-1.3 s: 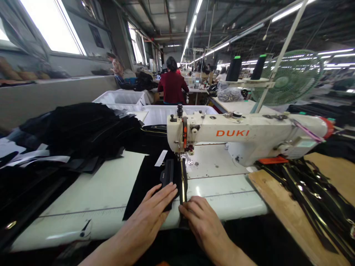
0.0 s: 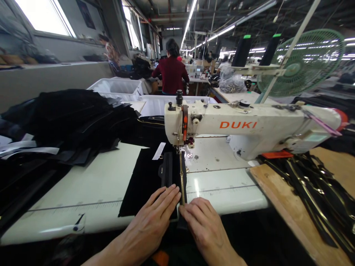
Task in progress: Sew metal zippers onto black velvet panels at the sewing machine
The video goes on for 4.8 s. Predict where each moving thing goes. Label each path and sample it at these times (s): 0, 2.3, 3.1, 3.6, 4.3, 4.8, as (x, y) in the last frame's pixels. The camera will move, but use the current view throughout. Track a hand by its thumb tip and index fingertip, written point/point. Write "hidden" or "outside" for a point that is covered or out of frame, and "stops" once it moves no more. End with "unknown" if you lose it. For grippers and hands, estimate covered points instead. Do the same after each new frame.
black velvet panel with leather trim: (149, 180) (154, 155) (153, 161) (153, 162) (152, 161) (152, 153)
gold metal zipper on black tape: (183, 181) (181, 159) (180, 170) (180, 171) (180, 169) (178, 160)
left hand: (160, 213)/(184, 195) (179, 176)/(188, 174) (176, 204)/(186, 175) (176, 203)/(186, 175) (176, 203)/(185, 174) (174, 187)/(184, 161)
right hand: (186, 218)/(176, 207) (187, 155)/(186, 153) (187, 153)/(186, 154) (181, 150)/(184, 147) (187, 161)/(179, 157) (187, 161)/(178, 154)

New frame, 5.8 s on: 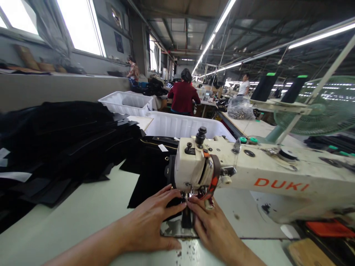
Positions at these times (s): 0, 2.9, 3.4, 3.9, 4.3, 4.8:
black velvet panel with leather trim: (154, 182) hidden (232, 264) (230, 257) (223, 243) (224, 240)
gold metal zipper on black tape: (186, 203) hidden (187, 264) (188, 252) (187, 243) (186, 242)
plain black velvet panel: hidden hidden (136, 245) (145, 248) (148, 234) (146, 234)

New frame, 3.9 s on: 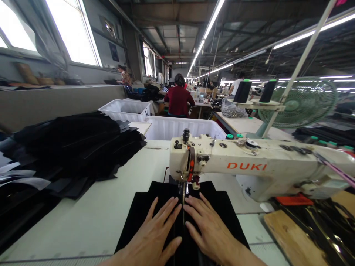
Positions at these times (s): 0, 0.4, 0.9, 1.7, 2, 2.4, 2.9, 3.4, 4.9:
black velvet panel with leather trim: (215, 224) (211, 215) (211, 213) (210, 209) (210, 207) (209, 205) (210, 206) (211, 204) (221, 231)
gold metal zipper on black tape: (184, 224) (183, 218) (183, 217) (183, 213) (183, 210) (182, 209) (182, 209) (183, 209) (185, 224)
plain black velvet panel: (151, 222) (153, 214) (151, 214) (154, 208) (153, 206) (152, 206) (153, 204) (154, 206) (147, 233)
left hand: (179, 236)/(186, 207) (176, 222)/(185, 196) (177, 227)/(185, 198) (174, 222)/(185, 197) (173, 223)/(185, 196) (170, 222)/(184, 195) (172, 220)/(186, 194) (173, 220)/(185, 193) outside/(189, 257)
right hand: (191, 223)/(181, 208) (189, 211)/(181, 199) (188, 209)/(180, 197) (188, 207)/(181, 197) (188, 205)/(181, 196) (189, 204)/(181, 195) (188, 207)/(181, 195) (189, 201)/(179, 193) outside/(178, 252)

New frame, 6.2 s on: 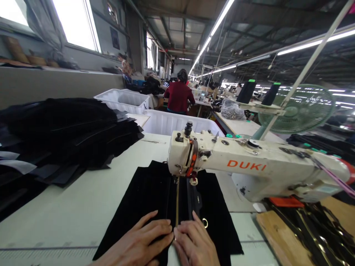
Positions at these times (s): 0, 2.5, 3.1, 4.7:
black velvet panel with leather trim: (210, 211) (208, 184) (207, 185) hidden
gold metal zipper on black tape: (177, 205) (175, 185) (178, 183) (174, 143)
plain black velvet panel: (144, 207) (151, 171) (154, 171) (154, 154)
left hand: (150, 257)/(180, 239) (168, 196)/(178, 192) (165, 196)/(180, 191) (166, 177)/(172, 162)
right hand: (178, 236)/(174, 235) (182, 188)/(177, 186) (181, 193)/(176, 186) unknown

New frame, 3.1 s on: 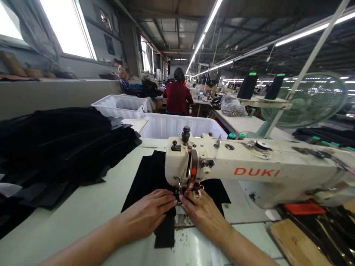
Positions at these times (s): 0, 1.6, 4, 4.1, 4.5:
gold metal zipper on black tape: (179, 194) (173, 148) hidden hidden hidden
plain black velvet panel: (151, 185) (157, 164) hidden hidden (158, 148)
left hand: (166, 211)/(182, 203) (166, 187)/(172, 169) unknown

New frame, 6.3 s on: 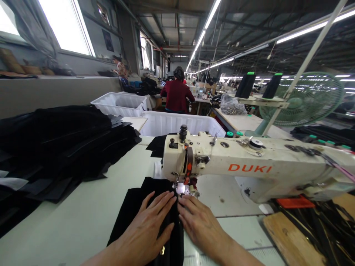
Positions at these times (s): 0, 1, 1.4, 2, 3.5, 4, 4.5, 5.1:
black velvet panel with leather trim: (147, 224) (145, 215) (144, 232) (136, 238) (139, 247) (138, 233) (144, 213) (143, 219)
gold metal zipper on black tape: (181, 233) (182, 223) (182, 243) (207, 236) (181, 250) (180, 234) (179, 217) (181, 228)
left hand: (171, 224)/(180, 199) (170, 218)/(180, 194) (176, 256)/(180, 211) (149, 240)/(149, 257) outside outside (173, 253)/(192, 242) outside/(189, 239)
right hand: (181, 216)/(174, 208) (185, 205)/(176, 193) (195, 230)/(180, 210) (219, 242)/(209, 245) (199, 228)/(185, 220) (182, 219)/(175, 203) (182, 207)/(175, 195) (188, 196)/(183, 194)

